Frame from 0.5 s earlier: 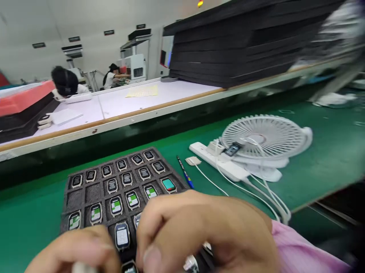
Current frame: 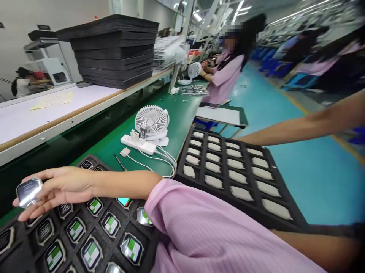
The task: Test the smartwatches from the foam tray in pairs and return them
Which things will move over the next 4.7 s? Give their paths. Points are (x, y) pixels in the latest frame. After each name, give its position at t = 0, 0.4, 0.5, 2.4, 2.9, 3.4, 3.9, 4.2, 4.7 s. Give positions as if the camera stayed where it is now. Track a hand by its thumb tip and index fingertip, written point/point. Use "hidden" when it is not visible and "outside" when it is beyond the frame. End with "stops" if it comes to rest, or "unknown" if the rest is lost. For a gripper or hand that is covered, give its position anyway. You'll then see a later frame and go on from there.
silver square smartwatch: hidden outside (4, 228) hidden hidden outside outside (7, 234) (13, 233)
silver square smartwatch: (29, 192) (34, 194) (35, 196) hidden hidden (30, 195) (27, 215) (29, 213) (33, 211)
right hand: (24, 195)/(19, 190) (25, 190)/(17, 191) (29, 188)/(20, 190) unknown

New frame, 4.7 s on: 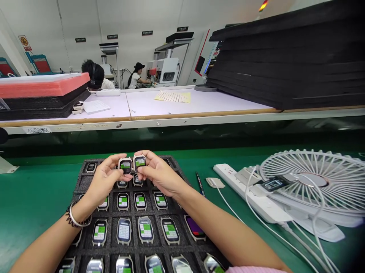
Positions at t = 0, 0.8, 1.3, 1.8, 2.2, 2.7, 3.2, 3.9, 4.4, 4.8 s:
silver square smartwatch: (125, 165) (109, 107) (98, 75) (114, 139) (117, 167) (121, 173) (121, 174) stops
silver square smartwatch: (140, 163) (127, 107) (127, 62) (135, 139) (132, 167) (134, 171) (134, 172) stops
left hand: (126, 169)/(126, 156) (111, 116)/(107, 90) (113, 92)/(96, 49) (124, 150)/(114, 117) (125, 171)/(120, 153) (125, 175)/(123, 160) (123, 178)/(122, 164) (122, 178)/(121, 167) (118, 173)/(120, 166) (118, 173)/(120, 166)
right hand: (138, 170)/(135, 156) (127, 98)/(122, 96) (129, 89)/(120, 52) (138, 151)/(128, 123) (133, 170)/(127, 156) (133, 174)/(129, 163) (135, 180)/(129, 166) (135, 179)/(130, 166) (132, 177)/(130, 167) (131, 172)/(132, 166)

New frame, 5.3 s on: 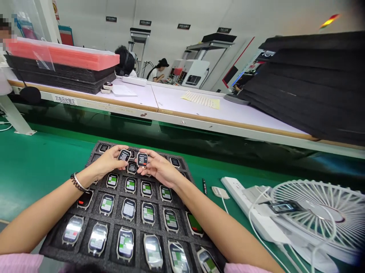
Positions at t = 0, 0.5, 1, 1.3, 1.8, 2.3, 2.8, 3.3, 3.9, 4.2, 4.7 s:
silver square smartwatch: (124, 156) (101, 160) stops
silver square smartwatch: (142, 159) (114, 161) (115, 162) (116, 163) hidden hidden hidden hidden hidden hidden hidden
silver square smartwatch: (94, 177) (94, 177) (94, 177) (94, 177) (93, 175) (133, 147) (135, 160) stops
silver square smartwatch: (112, 180) (112, 180) (112, 180) (112, 180) (110, 178) (150, 155) (148, 162) stops
left hand: (129, 165)/(129, 149) (102, 165)/(104, 154) (126, 168)/(130, 157) (109, 172)/(111, 164) (93, 180)/(94, 171) (141, 157)/(134, 140) (139, 156)/(133, 155) (138, 162)/(135, 156) (140, 163)/(135, 156) (140, 162)/(134, 156) (138, 165)/(135, 156)
right hand: (145, 166)/(140, 151) (112, 168)/(112, 157) (151, 159)/(148, 154) (137, 183)/(135, 174) (110, 187)/(112, 176) (150, 166)/(147, 147) (147, 156)/(144, 156) (146, 163)/(144, 157) (147, 165)/(144, 157) stops

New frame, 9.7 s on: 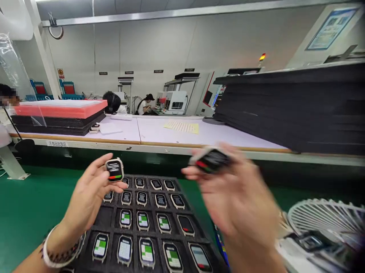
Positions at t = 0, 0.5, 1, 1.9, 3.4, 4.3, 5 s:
silver square smartwatch: (115, 170) (126, 178) (131, 181) (128, 166) (130, 114) (121, 129) (124, 188)
silver square smartwatch: hidden (146, 177) (148, 179) (143, 166) (154, 113) (149, 132) (138, 189)
left hand: (106, 171)/(106, 156) (135, 184)/(128, 166) (134, 183)/(131, 170) (129, 172)/(130, 153) (137, 132)/(130, 93) (130, 142)/(123, 111) (129, 196)/(124, 178)

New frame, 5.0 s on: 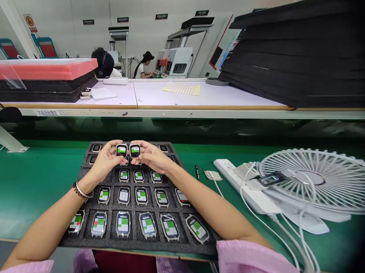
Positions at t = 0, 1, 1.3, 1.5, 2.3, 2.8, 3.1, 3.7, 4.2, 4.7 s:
silver square smartwatch: (121, 151) (124, 158) (124, 157) stops
left hand: (127, 157)/(121, 143) (128, 158)/(124, 152) (127, 160)/(124, 149) (124, 159)/(122, 149) (118, 153)/(119, 146) (121, 156)/(120, 147) (121, 157)/(120, 147) (123, 158)/(121, 148) (123, 159)/(120, 149) (126, 162)/(121, 148)
right hand: (137, 158)/(132, 144) (134, 161)/(131, 152) (136, 163)/(132, 151) (136, 160)/(132, 152) (140, 160)/(136, 148) stops

